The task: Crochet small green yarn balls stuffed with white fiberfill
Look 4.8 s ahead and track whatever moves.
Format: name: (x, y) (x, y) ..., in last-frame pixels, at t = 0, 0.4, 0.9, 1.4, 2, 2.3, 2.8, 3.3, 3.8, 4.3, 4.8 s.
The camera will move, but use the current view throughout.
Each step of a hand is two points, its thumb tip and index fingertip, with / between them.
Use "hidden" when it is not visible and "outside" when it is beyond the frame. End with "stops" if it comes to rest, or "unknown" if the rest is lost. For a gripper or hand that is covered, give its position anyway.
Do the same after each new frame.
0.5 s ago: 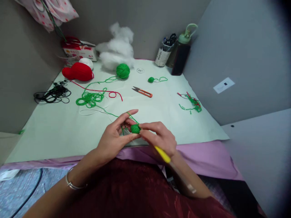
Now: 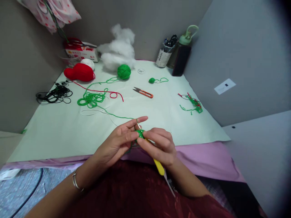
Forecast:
green crocheted ball with working yarn: (140, 134) (135, 133) (136, 134) (138, 135) (135, 136) (135, 137) (137, 138) (137, 137) (136, 138) (135, 136) (137, 135)
yellow-handled crochet hook: (158, 164) (173, 139) (165, 130) (168, 139) (169, 125) (167, 122) (168, 123) (164, 130) (165, 123) (165, 137) (157, 159)
left hand: (140, 132)/(146, 117) (140, 134)/(142, 113) (139, 135)/(141, 115) (137, 132)/(143, 117) (134, 133)/(146, 123) (137, 134)/(146, 122) (136, 134)/(146, 124) (145, 143)/(143, 119) (144, 145)/(145, 122) (143, 143)/(143, 121) (138, 130)/(142, 120)
right hand: (141, 141)/(136, 139) (152, 135)/(147, 132) (146, 131)/(142, 129) (146, 132)/(142, 129) (155, 126)/(151, 127) (154, 125)/(151, 126) (155, 127)/(152, 128) (145, 130)/(142, 130) (151, 128)/(146, 131) (145, 138)/(139, 138) (142, 139)/(136, 139)

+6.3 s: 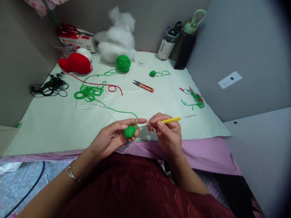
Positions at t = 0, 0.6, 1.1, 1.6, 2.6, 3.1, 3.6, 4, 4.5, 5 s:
green crocheted ball with working yarn: (130, 132) (137, 131) (136, 132) (135, 131) (134, 125) (140, 128) (135, 128) (136, 130) (136, 129) (140, 133)
yellow-handled crochet hook: (169, 121) (166, 121) (167, 119) (166, 119) (160, 148) (151, 154) (174, 128) (164, 119) (168, 135) (168, 130)
left hand: (130, 125)/(145, 122) (142, 136)/(143, 117) (141, 137)/(144, 120) (141, 137)/(143, 119) (138, 128)/(137, 111) (142, 129)/(145, 115) (137, 128)/(142, 113) (137, 126)/(142, 113) (135, 125)/(143, 115) (141, 134)/(145, 116)
right hand: (157, 122)/(153, 123) (152, 123)/(146, 123) (154, 124)/(148, 127) (151, 124)/(144, 128) (141, 133)/(135, 131) (138, 135)/(133, 133) (155, 126)/(150, 125) (154, 120)/(149, 122) (147, 128)/(141, 124) (150, 126)/(145, 125)

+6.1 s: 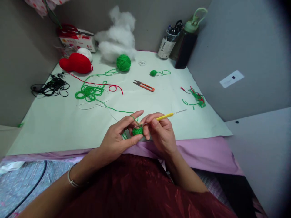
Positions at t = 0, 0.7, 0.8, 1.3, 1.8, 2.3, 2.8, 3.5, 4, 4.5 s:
yellow-handled crochet hook: (164, 117) (166, 123) (161, 129) (157, 156) (169, 117) (172, 128) (166, 125) (165, 117) (158, 140) hidden
left hand: (142, 135)/(143, 112) (141, 136)/(146, 117) (140, 135)/(145, 116) (139, 128)/(144, 114) (137, 132)/(140, 114) (133, 124)/(140, 113) (139, 132)/(143, 114) (145, 139)/(145, 115) (140, 132)/(141, 115) (138, 128)/(143, 116)
right hand: (152, 119)/(147, 123) (149, 129)/(141, 132) (145, 132)/(137, 133) (142, 137)/(135, 134) (158, 118)/(152, 122) (152, 124)/(146, 122) (147, 123)/(141, 123) (153, 122)/(147, 125) (141, 134)/(136, 132) unknown

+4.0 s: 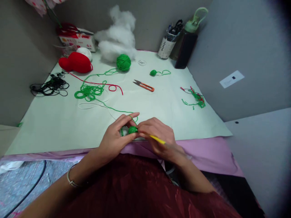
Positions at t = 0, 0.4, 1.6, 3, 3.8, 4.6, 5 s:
green crocheted ball with working yarn: (133, 130) (138, 128) (136, 131) (135, 130) (137, 129) (130, 132) (141, 132)
yellow-handled crochet hook: (158, 140) hidden (171, 118) (172, 125) (168, 148) (170, 123) (172, 130)
left hand: (140, 132)/(141, 114) (138, 128)/(143, 115) (136, 124)/(146, 119) (141, 134)/(143, 115) (138, 129)/(146, 116) (133, 119)/(146, 118) (141, 129)/(143, 114)

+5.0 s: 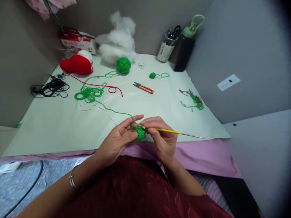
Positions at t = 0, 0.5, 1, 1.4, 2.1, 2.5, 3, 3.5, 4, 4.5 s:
green crocheted ball with working yarn: (140, 133) (136, 132) (145, 122) (148, 124) (151, 126) (156, 126) (156, 119) (152, 120) (151, 121) (150, 121)
yellow-handled crochet hook: (170, 131) (166, 122) (167, 112) (167, 112) (167, 112) (166, 112) stops
left hand: (139, 130)/(143, 116) (143, 137)/(140, 116) (132, 129)/(137, 111) (131, 131)/(139, 113) (131, 123)/(140, 117) (128, 125)/(140, 123) (125, 132)/(137, 111) (127, 131)/(137, 113) stops
right hand: (149, 128)/(144, 128) (151, 124)/(146, 125) (162, 110)/(157, 114) (164, 111)/(158, 115) (164, 110)/(159, 113) (164, 110)/(160, 113) (163, 107)/(160, 109) (162, 107)/(157, 111) (161, 106)/(157, 111) (160, 106)/(156, 108)

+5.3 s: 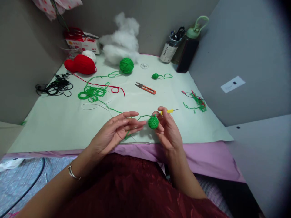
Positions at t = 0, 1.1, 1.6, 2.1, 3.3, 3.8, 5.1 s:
green crocheted ball with working yarn: (153, 122) (160, 121) (164, 119) (139, 129) (141, 129) (141, 128) (139, 129)
yellow-handled crochet hook: (167, 112) (173, 108) (177, 107) (161, 111) (172, 133) (175, 120) (173, 144)
left hand: (132, 121)/(137, 113) (96, 87)/(95, 89) (84, 78)/(87, 85) (112, 84)/(141, 88) (144, 132)/(143, 107) (144, 129)/(144, 109) (139, 122)/(147, 115)
right hand: (164, 107)/(159, 109) (170, 104)/(165, 106) (175, 102)/(169, 105) (156, 108)/(149, 112) (149, 128)/(143, 124) (159, 121)/(153, 122) (150, 131)/(144, 128)

